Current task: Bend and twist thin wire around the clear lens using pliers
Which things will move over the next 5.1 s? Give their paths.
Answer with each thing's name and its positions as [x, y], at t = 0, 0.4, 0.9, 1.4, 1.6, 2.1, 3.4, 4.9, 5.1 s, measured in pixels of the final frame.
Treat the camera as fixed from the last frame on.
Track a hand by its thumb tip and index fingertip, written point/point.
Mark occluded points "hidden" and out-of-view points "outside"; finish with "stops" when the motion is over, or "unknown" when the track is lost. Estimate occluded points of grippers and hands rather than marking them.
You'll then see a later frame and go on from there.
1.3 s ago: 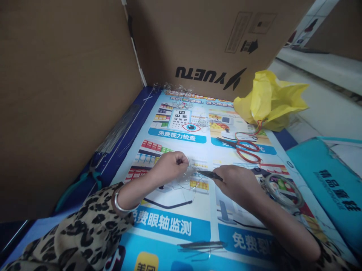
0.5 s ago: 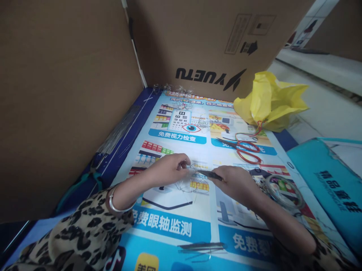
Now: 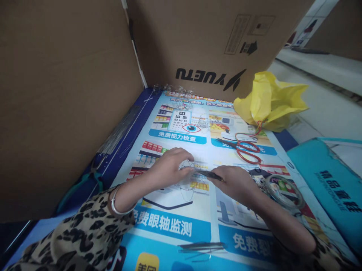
yellow-handled needle-nose pliers: [215, 176] [214, 177] [214, 172] [212, 170] [212, 170] [210, 169] [209, 169] [207, 174] [206, 174]
thin silver wire frame: [186, 179] [187, 181] [185, 174] [191, 174] [192, 175] [194, 176] [194, 178] [188, 179] [188, 179]
left hand: [192, 168]/[194, 163] [196, 167]/[197, 170] [188, 157]/[190, 163] [189, 159]/[192, 165] [190, 161]/[193, 166] [192, 164]/[195, 168] [191, 163]/[195, 167] [187, 162]/[190, 165] [187, 161]/[190, 165]
right hand: [210, 177]/[214, 180] [210, 177]/[214, 181] [204, 173]/[204, 173] [199, 171]/[199, 170] [200, 170]/[200, 173] [199, 171]/[201, 174] [199, 170]/[201, 174] [213, 175]/[212, 174] [212, 175]/[212, 175]

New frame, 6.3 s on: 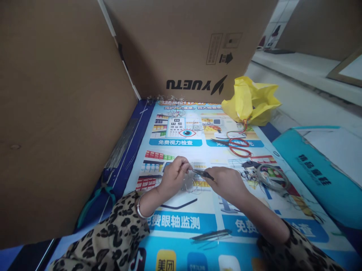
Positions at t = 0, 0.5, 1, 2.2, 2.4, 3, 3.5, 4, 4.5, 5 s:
right hand: [206, 176]/[209, 178] [206, 174]/[209, 177] [205, 177]/[210, 180] [212, 176]/[213, 179] [214, 177]/[213, 178] [212, 175]/[214, 178] [208, 177]/[214, 179] [207, 175]/[214, 178] [206, 178]/[214, 180] [206, 178]/[215, 180]

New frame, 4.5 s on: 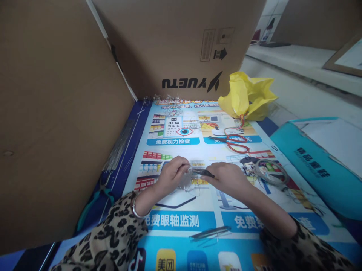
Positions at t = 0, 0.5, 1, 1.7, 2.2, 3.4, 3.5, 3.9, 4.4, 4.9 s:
yellow-handled needle-nose pliers: [208, 174] [207, 173] [222, 156] [165, 177] [149, 176] [216, 163] [215, 165] [212, 167] [208, 169] [211, 166]
thin silver wire frame: [188, 178] [188, 179] [180, 162] [143, 151] [142, 157] [181, 169] [181, 169] [182, 173] stops
left hand: [187, 166]/[190, 169] [187, 166]/[189, 168] [172, 149]/[173, 151] [138, 133]/[141, 135] [137, 132]/[139, 134] [176, 154]/[178, 156] [177, 155]/[179, 157] [179, 158]/[181, 160] stops
right hand: [204, 176]/[212, 177] [204, 175]/[213, 177] [213, 160]/[215, 159] [169, 178]/[173, 175] [146, 178]/[147, 171] [212, 165]/[216, 163] [212, 166]/[216, 165] [209, 168]/[215, 167] [213, 169]/[215, 172] [213, 167]/[218, 168]

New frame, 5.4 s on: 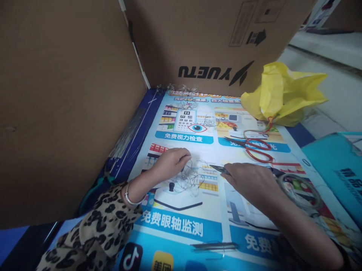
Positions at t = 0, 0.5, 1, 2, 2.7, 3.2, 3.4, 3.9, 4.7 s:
yellow-handled needle-nose pliers: [224, 171] [223, 171] [220, 166] [215, 169] [217, 179] [207, 187] [207, 187] [207, 186] [207, 183]
thin silver wire frame: [189, 177] [189, 177] [190, 178] [193, 186] [192, 181] [191, 183] [191, 183] [191, 185] [192, 187]
left hand: [189, 158]/[190, 161] [188, 157]/[188, 161] [193, 157]/[193, 155] [200, 167]/[196, 176] [191, 157]/[195, 158] [193, 162]/[196, 161] [193, 162]/[197, 161] [193, 166]/[199, 162] [198, 165]/[194, 167]
right hand: [225, 173]/[231, 175] [223, 173]/[229, 175] [214, 167]/[219, 171] [207, 169]/[206, 173] [213, 169]/[201, 178] [202, 179]/[199, 201] [202, 178]/[200, 202] [201, 179]/[200, 203] [199, 183]/[207, 203]

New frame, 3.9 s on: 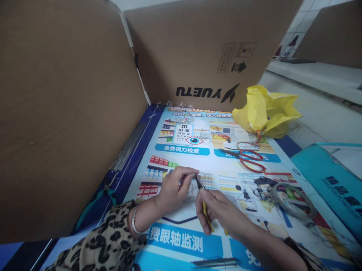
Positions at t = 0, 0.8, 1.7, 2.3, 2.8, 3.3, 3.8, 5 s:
left hand: [190, 176]/[195, 172] [195, 174]/[192, 177] [192, 178]/[196, 178] [192, 177]/[195, 177] [192, 177]/[195, 176] [197, 175]/[190, 173] [200, 178]/[191, 175] [195, 174]/[197, 172]
right hand: [199, 188]/[198, 213] [197, 192]/[205, 213] [196, 190]/[200, 213] [196, 190]/[200, 211] [195, 192]/[203, 216] [197, 195]/[203, 206] [198, 197]/[204, 200] [197, 194]/[204, 211]

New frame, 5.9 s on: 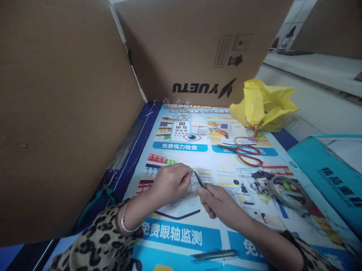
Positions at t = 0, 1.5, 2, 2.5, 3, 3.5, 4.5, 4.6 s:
left hand: [188, 174]/[194, 175] [188, 176]/[191, 178] [188, 176]/[188, 180] [187, 175]/[191, 178] [187, 175]/[189, 179] [189, 177]/[189, 181] [189, 171]/[192, 171] [189, 170]/[192, 171]

